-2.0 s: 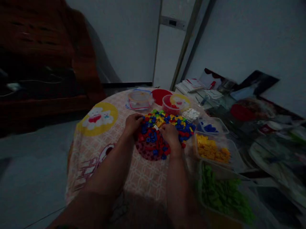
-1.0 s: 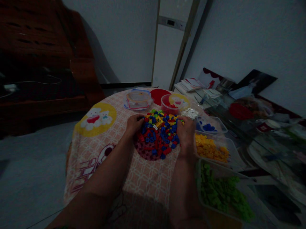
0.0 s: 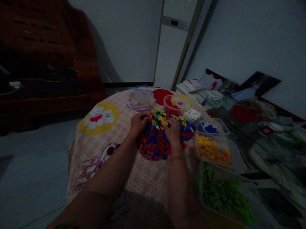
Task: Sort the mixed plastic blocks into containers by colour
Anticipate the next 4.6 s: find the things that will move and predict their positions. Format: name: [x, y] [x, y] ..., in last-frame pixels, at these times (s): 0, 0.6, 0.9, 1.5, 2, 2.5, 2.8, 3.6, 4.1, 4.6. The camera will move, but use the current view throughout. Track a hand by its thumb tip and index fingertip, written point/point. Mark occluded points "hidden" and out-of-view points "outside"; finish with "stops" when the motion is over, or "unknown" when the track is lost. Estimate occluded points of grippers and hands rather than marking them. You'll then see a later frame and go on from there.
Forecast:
yellow plastic block: hidden hidden hidden hidden hidden hidden hidden [161, 121] [164, 122] [199, 129]
left hand: [147, 118]/[149, 115] [162, 122]/[163, 120] [162, 122]/[162, 121] [162, 123]/[162, 121] [161, 122]/[160, 120] [160, 123]/[161, 120] [161, 123]/[161, 120] [161, 124]/[160, 120] [163, 125]/[162, 122] [149, 114]/[150, 115]
right hand: [165, 125]/[163, 122] [161, 123]/[163, 123] [162, 124]/[163, 123] [160, 122]/[163, 123] [165, 124]/[166, 123] [199, 127]/[202, 126] [188, 121]/[187, 120] [162, 123]/[163, 122] [167, 121]/[167, 120] [204, 127]/[202, 124]

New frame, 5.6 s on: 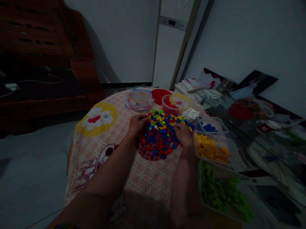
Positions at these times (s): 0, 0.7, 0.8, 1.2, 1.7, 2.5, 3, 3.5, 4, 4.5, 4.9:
green plastic block: hidden hidden hidden hidden hidden hidden hidden hidden hidden [167, 126] [211, 129]
left hand: [146, 119]/[148, 116] [146, 120]/[148, 117] [145, 120]/[148, 117] [146, 119]/[148, 116] [146, 120]/[148, 117] [146, 120]/[148, 117] [146, 120]/[148, 117] [146, 119]/[148, 117] [146, 119]/[148, 117] [164, 126]/[165, 123] [158, 122]/[161, 121]
right hand: [175, 128]/[170, 128] [187, 134]/[185, 138] [187, 135]/[185, 139] [180, 131]/[175, 128] [175, 132]/[172, 130] [195, 129]/[192, 127] [181, 127]/[178, 128] [169, 135]/[167, 135] [169, 130]/[167, 133] [168, 124]/[169, 129] [211, 123]/[203, 123]

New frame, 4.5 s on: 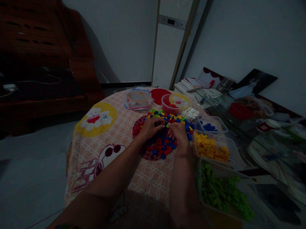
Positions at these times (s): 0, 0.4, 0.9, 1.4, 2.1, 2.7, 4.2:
green plastic block: [167, 125] [211, 129] hidden hidden hidden hidden hidden
left hand: [164, 126]/[165, 122] [158, 122]/[160, 121] [154, 119]/[156, 117] [137, 117]/[137, 114] [144, 120]/[146, 118] stops
right hand: [168, 123]/[169, 129] [211, 123]/[203, 123] [244, 124]/[232, 125] [190, 116]/[187, 119] [179, 131]/[178, 133] [182, 129]/[180, 130] [180, 125]/[178, 127]

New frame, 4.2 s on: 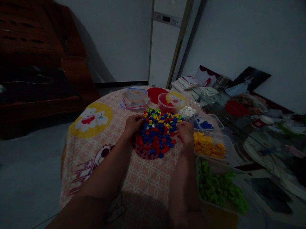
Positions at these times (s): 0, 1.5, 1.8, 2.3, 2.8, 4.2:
right hand: [177, 124]/[175, 126] [176, 128]/[176, 128] [177, 127]/[175, 124] [177, 123]/[178, 123] [183, 121]/[183, 119] [172, 125]/[173, 125]

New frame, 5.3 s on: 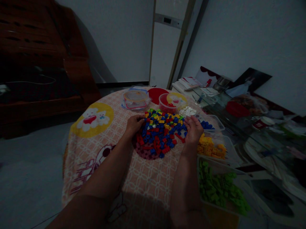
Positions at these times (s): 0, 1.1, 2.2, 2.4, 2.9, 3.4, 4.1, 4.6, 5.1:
right hand: [189, 119]/[191, 116] [173, 130]/[172, 126] [197, 121]/[205, 118] [191, 119]/[192, 117] [170, 133]/[170, 133] [175, 126]/[174, 129] [185, 121]/[185, 120] [173, 132]/[171, 132] [171, 134]/[169, 135]

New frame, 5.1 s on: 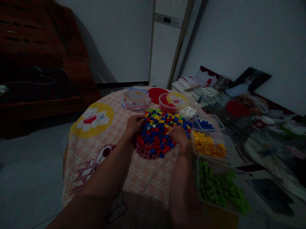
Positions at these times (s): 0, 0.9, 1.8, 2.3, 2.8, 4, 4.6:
right hand: [171, 134]/[169, 135] [189, 121]/[195, 118] [165, 125]/[162, 123] [163, 127]/[162, 124] [175, 119]/[175, 120] [160, 127]/[156, 123] [160, 130]/[156, 127]

